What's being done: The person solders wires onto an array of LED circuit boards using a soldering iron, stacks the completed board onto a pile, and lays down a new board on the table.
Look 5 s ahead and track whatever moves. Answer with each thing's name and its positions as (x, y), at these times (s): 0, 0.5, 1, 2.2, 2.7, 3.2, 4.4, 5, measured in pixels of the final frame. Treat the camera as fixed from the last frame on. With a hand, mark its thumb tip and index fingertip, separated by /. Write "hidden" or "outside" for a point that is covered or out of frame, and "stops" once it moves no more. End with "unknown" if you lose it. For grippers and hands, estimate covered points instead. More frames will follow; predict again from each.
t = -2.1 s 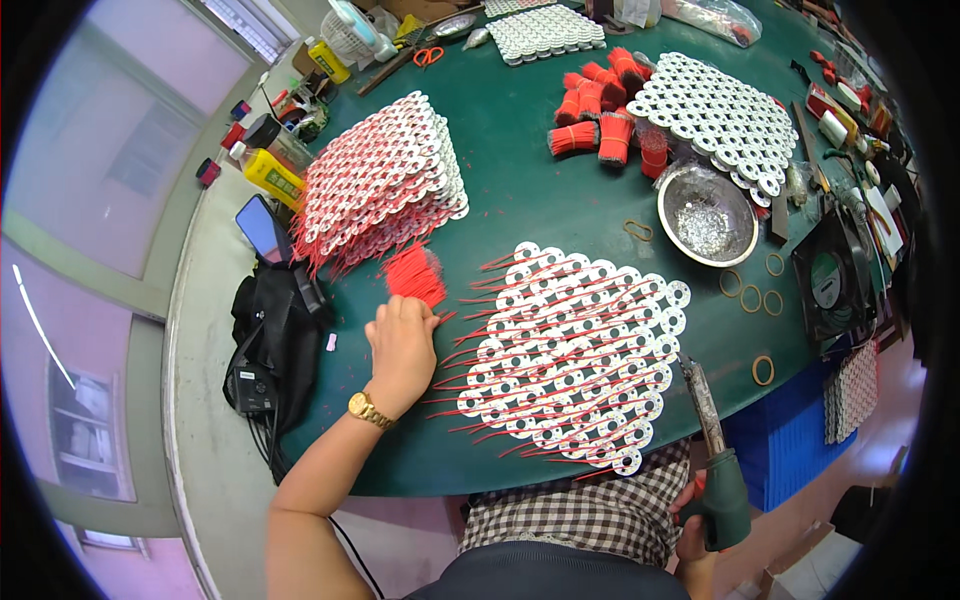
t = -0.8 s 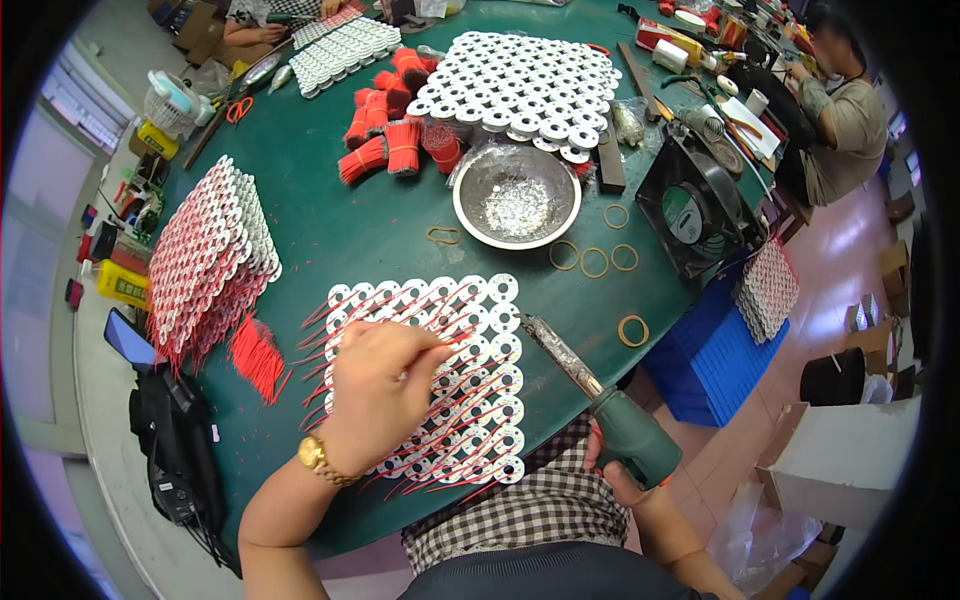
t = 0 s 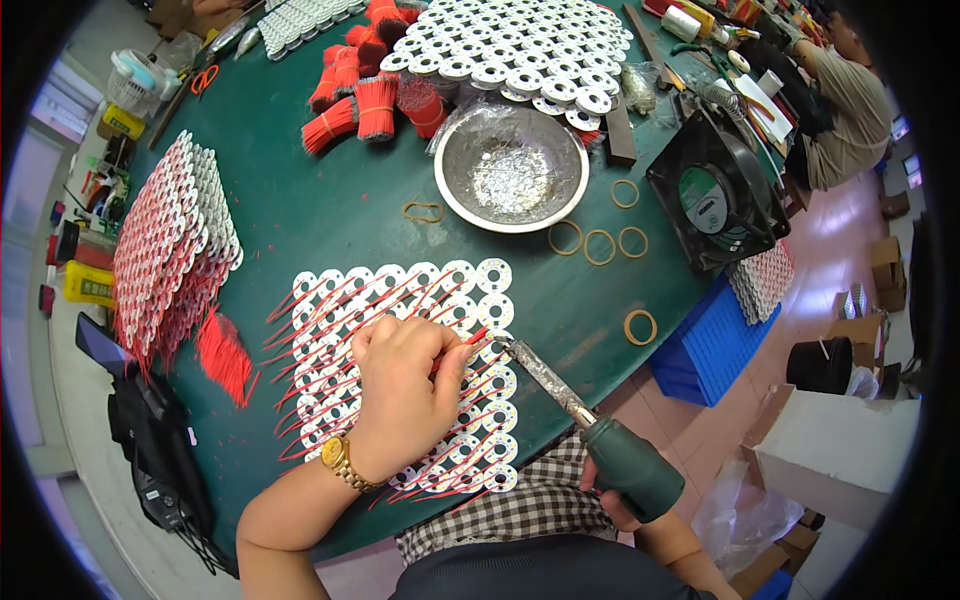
green soldering gun: (595, 429) (593, 431) (617, 416) (616, 408) (608, 409) (629, 399) (620, 396) (611, 389)
small bunch of red wires: (462, 343) (466, 343) (460, 314) (472, 321) (472, 321) (471, 322) (468, 315) (445, 321)
left hand: (461, 351)/(452, 358) (465, 351)/(457, 355) (455, 329)/(445, 329) (478, 322)/(470, 329) (479, 321)/(467, 331) (481, 322)/(467, 332) (468, 318)/(454, 327) (442, 324)/(436, 328)
right hand: (589, 509)/(586, 440) (579, 501)/(582, 469) (591, 476)/(596, 441) (600, 492)/(598, 437) (586, 490)/(596, 433) (598, 467)/(600, 438) (595, 464)/(593, 444) (589, 451)/(591, 430)

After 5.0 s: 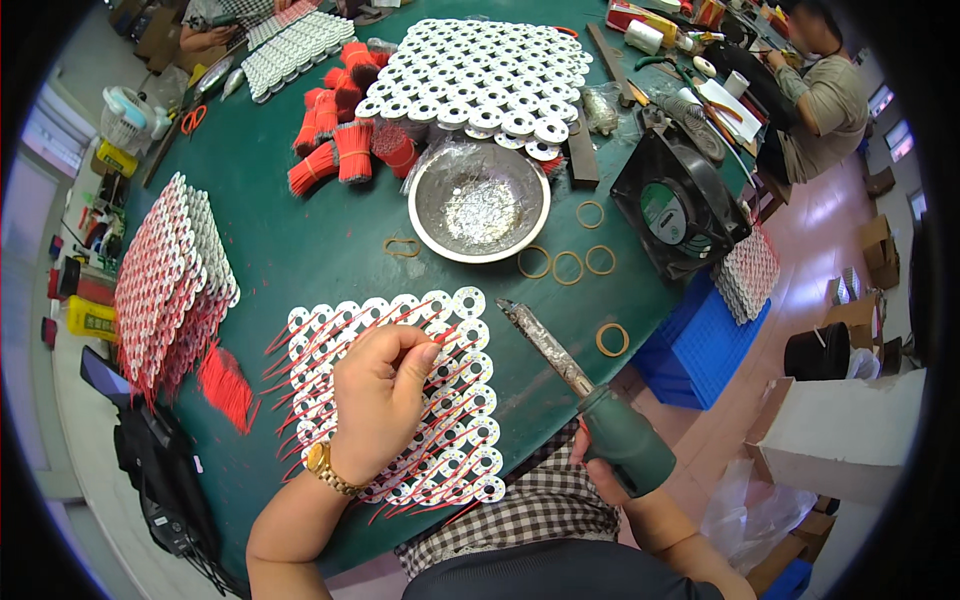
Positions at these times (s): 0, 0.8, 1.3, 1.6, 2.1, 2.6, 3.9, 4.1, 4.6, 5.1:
green soldering gun: (595, 399) (559, 389) (585, 393) (573, 396) (660, 395) (660, 387) (579, 387) (571, 391) (564, 394) (604, 374)
small bunch of red wires: (432, 343) (515, 466) (529, 461) (525, 461) (517, 429) (563, 460) (428, 346) (424, 347) (428, 349) (432, 347)
left hand: (429, 346)/(424, 351) (515, 466)/(503, 473) (514, 461)/(503, 465) (520, 462)/(507, 464) (509, 437)/(503, 443) (554, 482)/(566, 467) (443, 340)/(434, 343) stops
right hand: (578, 459)/(578, 438) (539, 464)/(538, 416) (564, 472)/(558, 425) (545, 472)/(550, 430) (592, 441)/(612, 419) (573, 464)/(603, 415) (573, 449)/(574, 420) (567, 454)/(569, 430) (562, 458)/(564, 421) (589, 445)/(591, 406)

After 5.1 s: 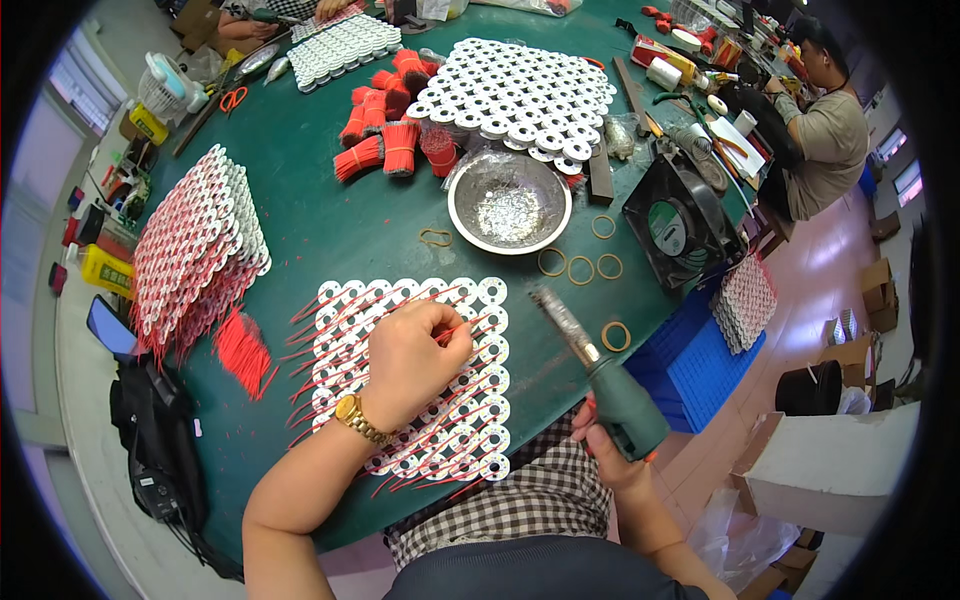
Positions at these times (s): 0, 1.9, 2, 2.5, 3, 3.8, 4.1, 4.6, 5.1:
green soldering gun: (603, 371) (586, 357) (586, 357) (584, 360) (605, 341) (586, 344) (584, 343) (599, 345) (606, 355)
small bunch of red wires: (449, 333) (481, 298) (481, 297) (489, 299) (484, 293) (477, 282) (477, 281) (475, 281) (315, 262)
left hand: (460, 329)/(452, 329) (478, 296)/(467, 302) (478, 296)/(467, 302) (482, 296)/(471, 302) (485, 298)/(471, 304) (473, 287)/(459, 298) (474, 286)/(460, 297) (474, 287)/(459, 295) (308, 271)/(303, 268)
right hand: (586, 434)/(589, 400) (592, 420)/(582, 394) (591, 422)/(581, 394) (593, 422)/(584, 396) (605, 414)/(593, 370) (586, 409)/(581, 381) (582, 410)/(580, 386) (593, 413)/(585, 379) (605, 425)/(587, 378)

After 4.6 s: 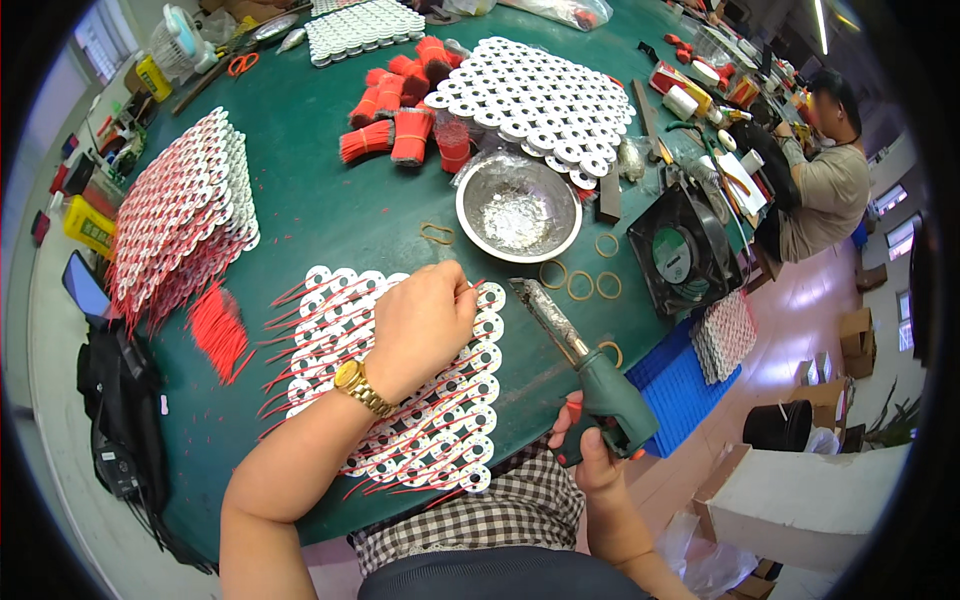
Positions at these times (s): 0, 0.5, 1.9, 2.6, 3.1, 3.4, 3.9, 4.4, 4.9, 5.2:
green soldering gun: (593, 364) (597, 375) (603, 365) (597, 376) (590, 397) (612, 432) (611, 431) (633, 436) (610, 453) (601, 440)
LED board array with red wires: (398, 376) (398, 376) (179, 192) stops
bare white LED board array: (535, 96) (535, 96) (535, 96) (535, 96) (535, 96) (529, 96) (541, 92) (403, 416) (413, 391) (413, 380)
small bunch of red wires: (474, 285) (310, 243) hidden hidden hidden hidden hidden hidden hidden hidden
left hand: (472, 291)/(455, 297) (300, 252)/(295, 248) (165, 246)/(169, 214) (187, 198)/(160, 198) (531, 139)/(495, 88) (587, 174)/(556, 138) (499, 159)/(526, 125) (302, 473)/(321, 474) (408, 461)/(418, 398) (538, 537)/(563, 471)
right hand: (581, 432)/(574, 396) (592, 445)/(574, 395) (589, 420)/(582, 385) (565, 426)/(570, 391) (566, 449)/(560, 408) (589, 481)/(583, 436) (590, 480)/(580, 436) (615, 493)/(593, 442) (595, 516)/(573, 460) (576, 542)/(561, 450)

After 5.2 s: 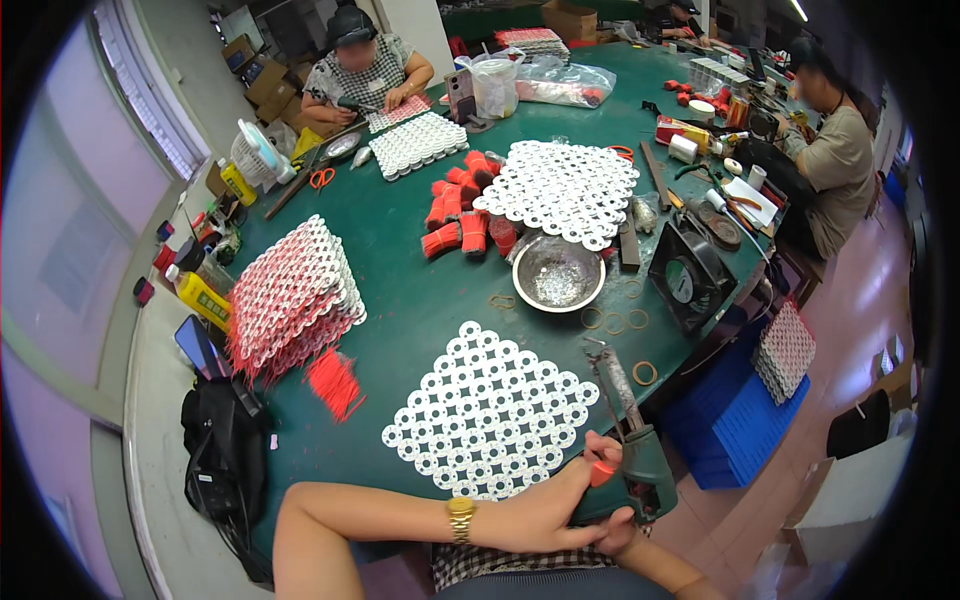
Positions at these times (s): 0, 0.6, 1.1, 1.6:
green soldering gun: (638, 433) (644, 436) (660, 461) (643, 439)
left hand: (595, 530)/(611, 467) (622, 518)/(628, 450) (622, 538)/(640, 472) (627, 543)/(642, 454)
right hand: (623, 520)/(606, 448) (632, 522)/(626, 461) (654, 518)/(602, 498) (668, 510)/(651, 504)

